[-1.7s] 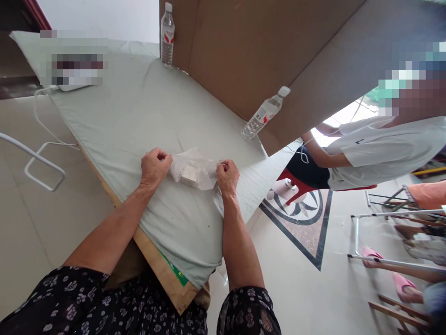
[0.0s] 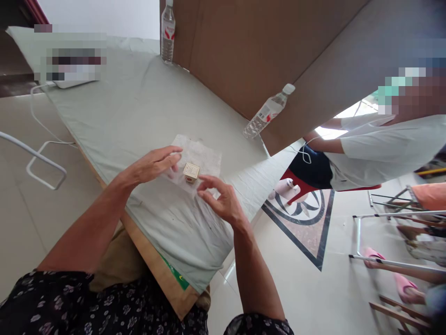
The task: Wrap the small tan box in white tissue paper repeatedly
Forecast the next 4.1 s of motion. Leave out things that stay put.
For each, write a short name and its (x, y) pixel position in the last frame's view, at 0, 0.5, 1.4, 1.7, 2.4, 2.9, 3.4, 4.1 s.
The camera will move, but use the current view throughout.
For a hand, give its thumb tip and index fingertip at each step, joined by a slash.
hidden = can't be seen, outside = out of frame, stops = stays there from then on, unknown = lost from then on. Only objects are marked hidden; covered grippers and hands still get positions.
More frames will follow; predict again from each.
small tan box: (191, 172) (191, 171) (241, 172) (241, 172) (193, 165) stops
left hand: (180, 156)/(184, 154) (180, 194)/(186, 165) (187, 186)/(189, 158) (187, 189)/(187, 159) (183, 186)/(186, 155) (182, 187)/(186, 156) (174, 171)/(185, 153) (183, 176)/(190, 154)
right hand: (198, 192)/(195, 179) (192, 183)/(194, 165) (188, 178)/(192, 159) (213, 177)/(215, 167) (195, 171)/(199, 161) (190, 174)/(194, 164) (190, 175)/(193, 162) (191, 176)/(194, 159)

